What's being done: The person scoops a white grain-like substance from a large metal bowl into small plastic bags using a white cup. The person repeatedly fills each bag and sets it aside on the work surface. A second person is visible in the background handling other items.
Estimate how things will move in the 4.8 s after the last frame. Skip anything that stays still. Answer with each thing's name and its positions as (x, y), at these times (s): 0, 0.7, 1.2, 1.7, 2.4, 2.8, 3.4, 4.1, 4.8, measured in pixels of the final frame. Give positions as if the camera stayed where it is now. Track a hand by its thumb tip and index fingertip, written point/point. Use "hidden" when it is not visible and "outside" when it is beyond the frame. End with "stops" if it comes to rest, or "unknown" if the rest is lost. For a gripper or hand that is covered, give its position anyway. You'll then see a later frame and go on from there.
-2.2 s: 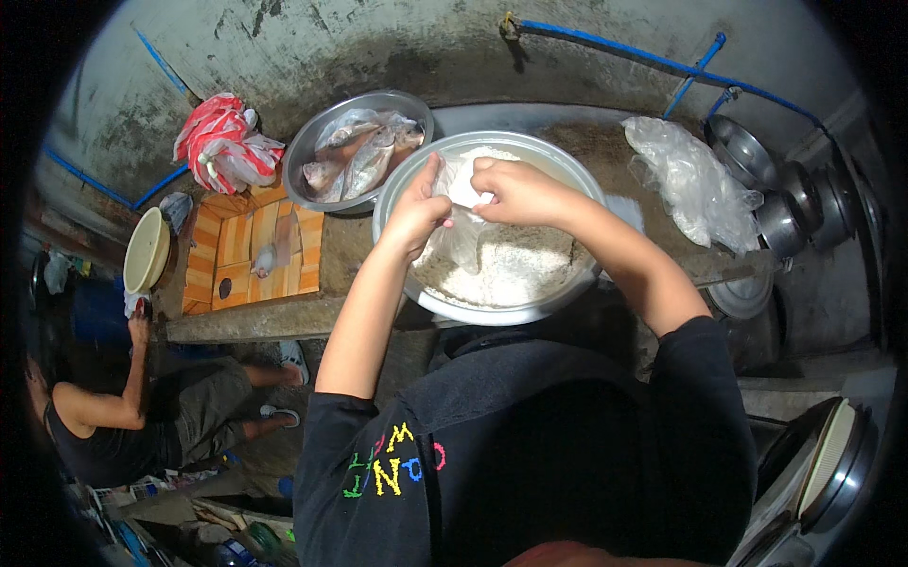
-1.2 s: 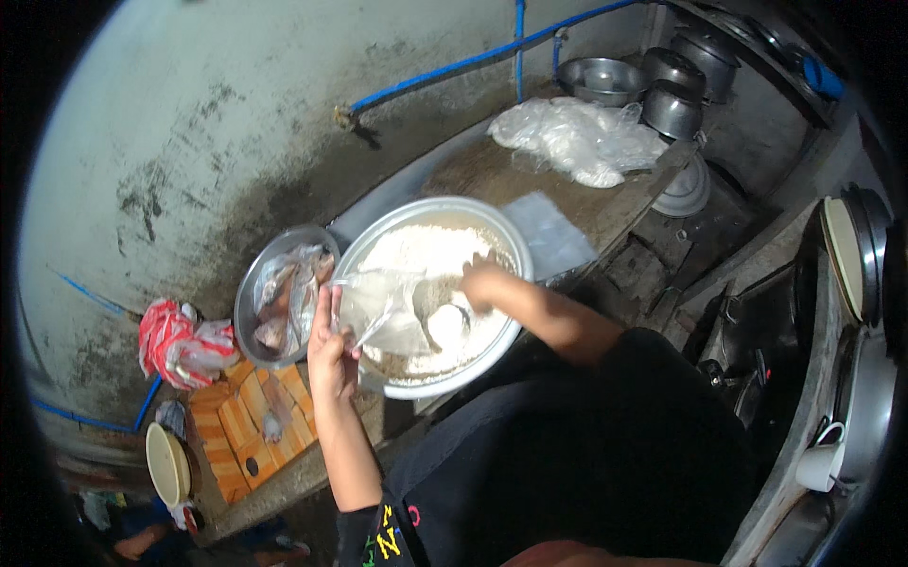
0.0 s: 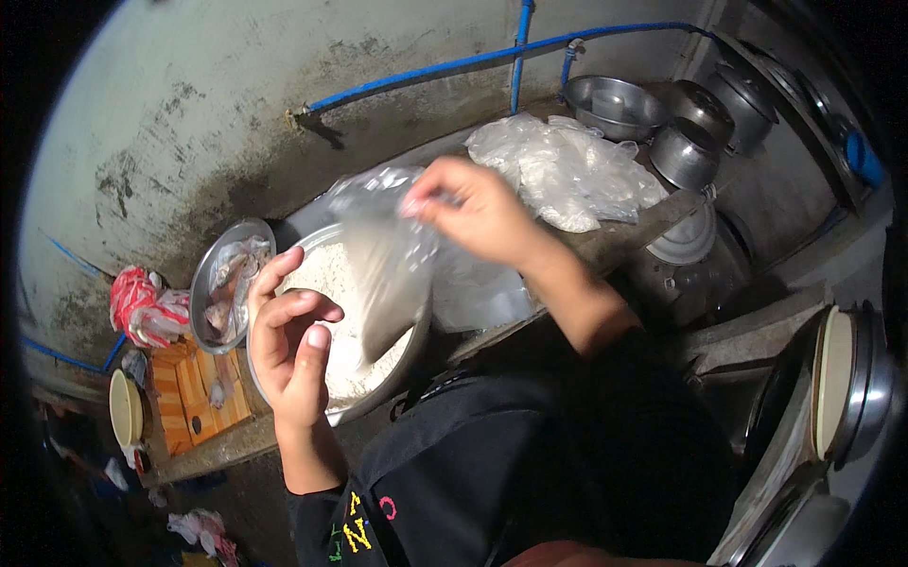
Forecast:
small clear plastic bag: (386, 262) (567, 197) stops
small clear plastic bag: (480, 288) (480, 288) (480, 288) (474, 276) (484, 258) (490, 240) (497, 206) (406, 281) (263, 325)
left hand: (317, 328)/(312, 297) (336, 373)/(330, 350) (341, 367)/(335, 347) (396, 347)/(394, 324) (493, 311)/(488, 290) (509, 290)/(509, 269) (512, 243)/(515, 244) (346, 294)/(349, 275) (254, 359)/(242, 333)
right hand: (412, 211)/(412, 207) (578, 202)/(595, 180) (489, 326)/(479, 315) (490, 288)/(498, 275) (522, 248)/(525, 240) (546, 231)/(546, 225) (516, 258)/(538, 253) (457, 278)/(443, 246) (305, 277)/(299, 279)

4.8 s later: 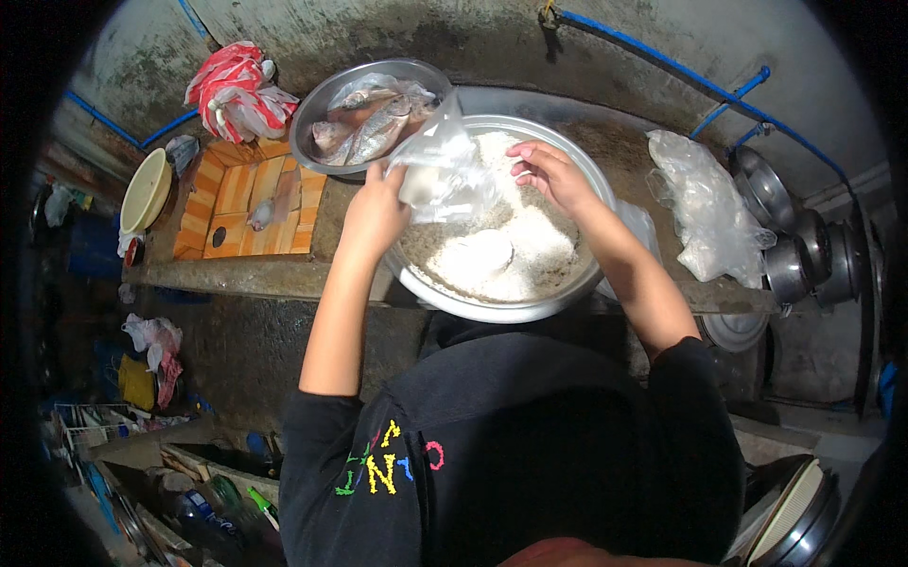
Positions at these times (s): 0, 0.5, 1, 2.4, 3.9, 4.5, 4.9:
white cup: (487, 252) (494, 249) (521, 178) (452, 224) (536, 190) (502, 159) (485, 162)
small clear plastic bag: (443, 170) (344, 151) (299, 189) (313, 192) (493, 183) (470, 196) (461, 212)
left hand: (398, 200)/(401, 164) (306, 208)/(295, 182) (259, 238)/(250, 214) (271, 234)/(263, 212) (471, 191)/(485, 140) (481, 181)/(489, 129) (470, 168)/(482, 131)
right hand: (526, 155)/(514, 152) (485, 237)/(497, 234) (526, 165)/(533, 165) (461, 220)/(471, 219) (580, 170)/(586, 182) (500, 190)/(506, 185) (492, 187)/(503, 182)

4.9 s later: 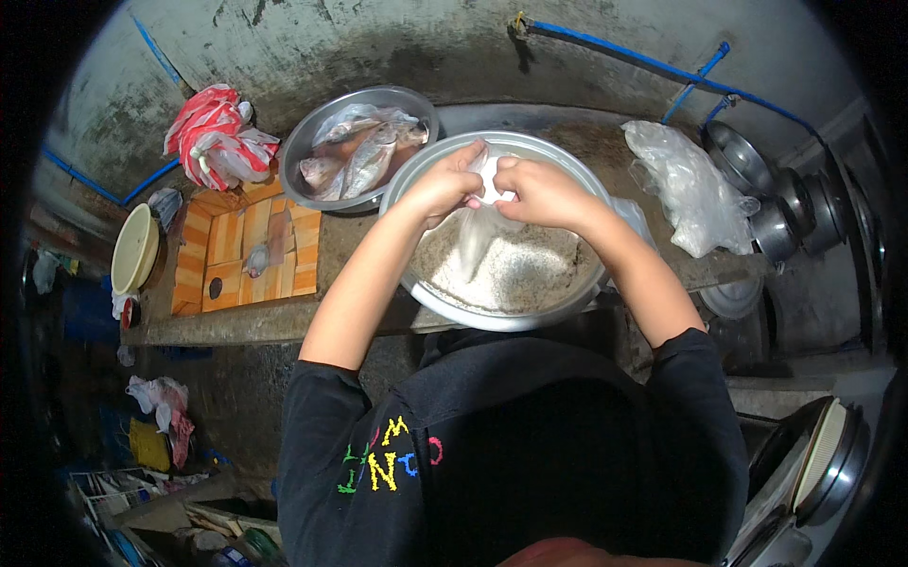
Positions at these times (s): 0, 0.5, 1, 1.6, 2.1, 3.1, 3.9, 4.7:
white cup: (492, 179) (548, 148) (537, 257) stops
small clear plastic bag: (478, 230) (487, 198) (497, 212) (538, 202) (679, 222) (696, 215) stops
small clear plastic bag: (631, 224) (631, 224) (631, 224) (631, 224) (631, 224) (631, 224) (639, 239) (603, 252)
left hand: (477, 187)/(480, 149) (462, 187)/(458, 142) (476, 200)/(470, 151) (476, 185)/(496, 179) (599, 171)/(601, 152) (549, 237)/(547, 220) (647, 275)/(640, 264) (572, 230)/(568, 219)
right hand: (502, 203)/(511, 196) (569, 162)/(587, 165) (539, 199)/(538, 213) (601, 161)/(601, 165) (699, 152)/(695, 159) (620, 289)/(617, 264) (655, 259)/(651, 256) (670, 260)/(662, 248)

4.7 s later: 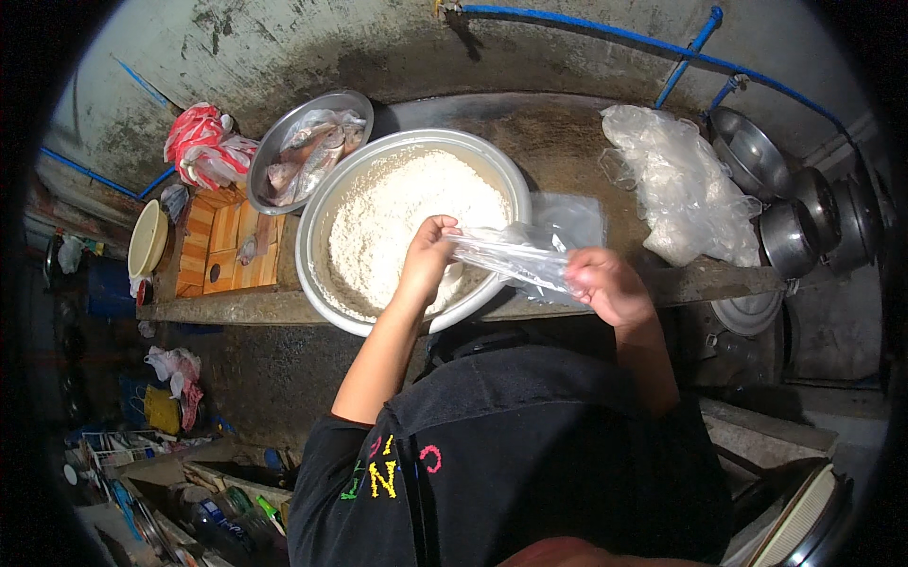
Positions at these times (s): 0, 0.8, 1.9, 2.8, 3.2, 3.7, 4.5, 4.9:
white cup: (448, 281) (448, 281) (475, 252) (392, 205) (370, 210) (372, 225) (370, 280) (393, 248)
small clear plastic bag: (514, 258) (346, 141) (239, 263) (246, 297) (250, 280) (253, 260) (249, 240) (297, 189)
left hand: (460, 235)/(458, 222) (321, 218)/(312, 185) (228, 289)/(215, 275) (226, 318)/(213, 302) (232, 302)/(218, 283) (234, 296)/(224, 274) (235, 281)/(220, 257) (276, 229)/(259, 198)
right hand: (573, 275)/(564, 258) (425, 224)/(408, 202) (459, 237)/(470, 231) (403, 199)/(408, 194) (379, 201)/(385, 198) (392, 224)/(396, 223) (384, 267)/(395, 271) (426, 227)/(430, 237)

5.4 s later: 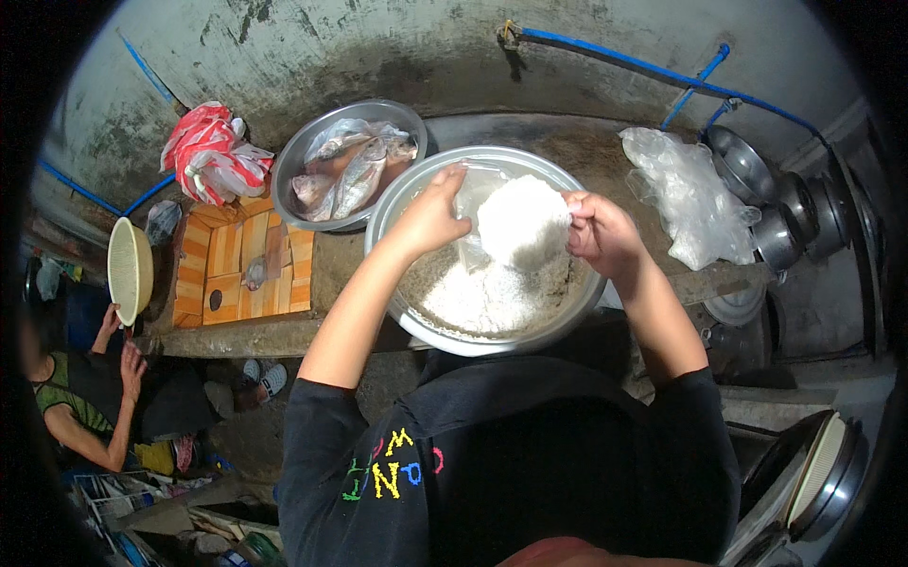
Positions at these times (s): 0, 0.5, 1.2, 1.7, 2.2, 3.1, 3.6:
white cup: (524, 223) (493, 203) (482, 219) (493, 220) (528, 273) (525, 284) (525, 284)
small clear plastic bag: (480, 220) (465, 244) (452, 274) (448, 268) (441, 245) (470, 235) (597, 268)
left hand: (463, 221)/(461, 166) (467, 229)/(472, 169) (464, 222)/(481, 168) (456, 206)/(469, 152) (435, 191)/(446, 135) (415, 193)/(430, 136) (565, 205)/(577, 215)
right hand: (573, 204)/(581, 220) (500, 226)/(508, 222) (490, 243)/(491, 229) (519, 235)/(530, 226) (543, 270)/(542, 269) (516, 225)/(515, 220) (574, 247)/(580, 240)

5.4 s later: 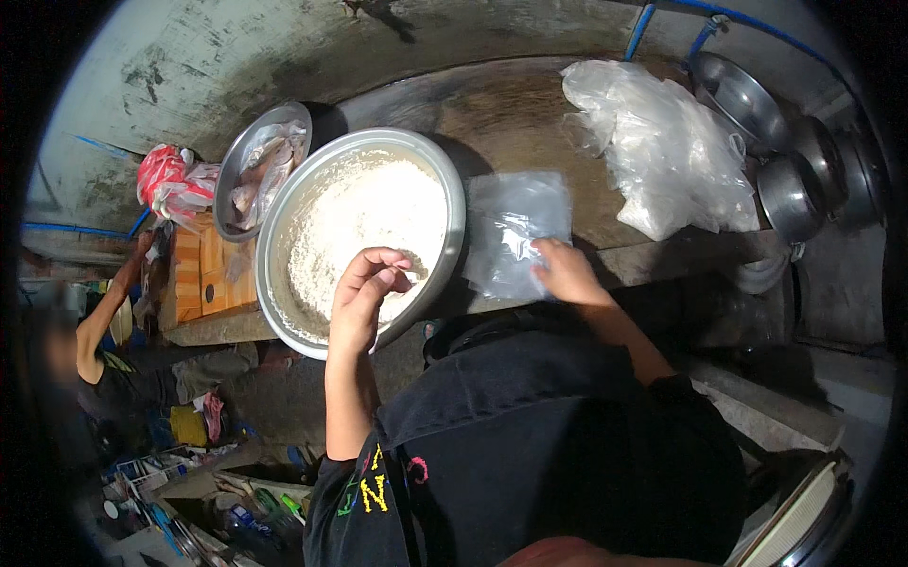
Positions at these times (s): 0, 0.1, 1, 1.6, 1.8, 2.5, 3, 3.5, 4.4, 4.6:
small clear plastic bag: (516, 234) (517, 234) (604, 215) (502, 204) (498, 211) (447, 230) (373, 254) (368, 272) (292, 299) (283, 309)
left hand: (386, 274)/(396, 256) (386, 276)/(396, 259) (515, 259)/(526, 256) (437, 188)/(444, 181) (435, 197)/(444, 187) (245, 500)/(324, 467) outside (194, 384)/(217, 386) (296, 282)/(293, 268) (284, 273)/(285, 256)
right hand: (531, 271)/(535, 247) (540, 259)/(541, 248) (601, 214)/(590, 211) (566, 258)/(558, 223) (589, 186)/(584, 157) (489, 210)/(495, 206) (410, 250)/(421, 245) (372, 271)/(389, 246) (349, 279)/(345, 274) (338, 318)/(337, 312)

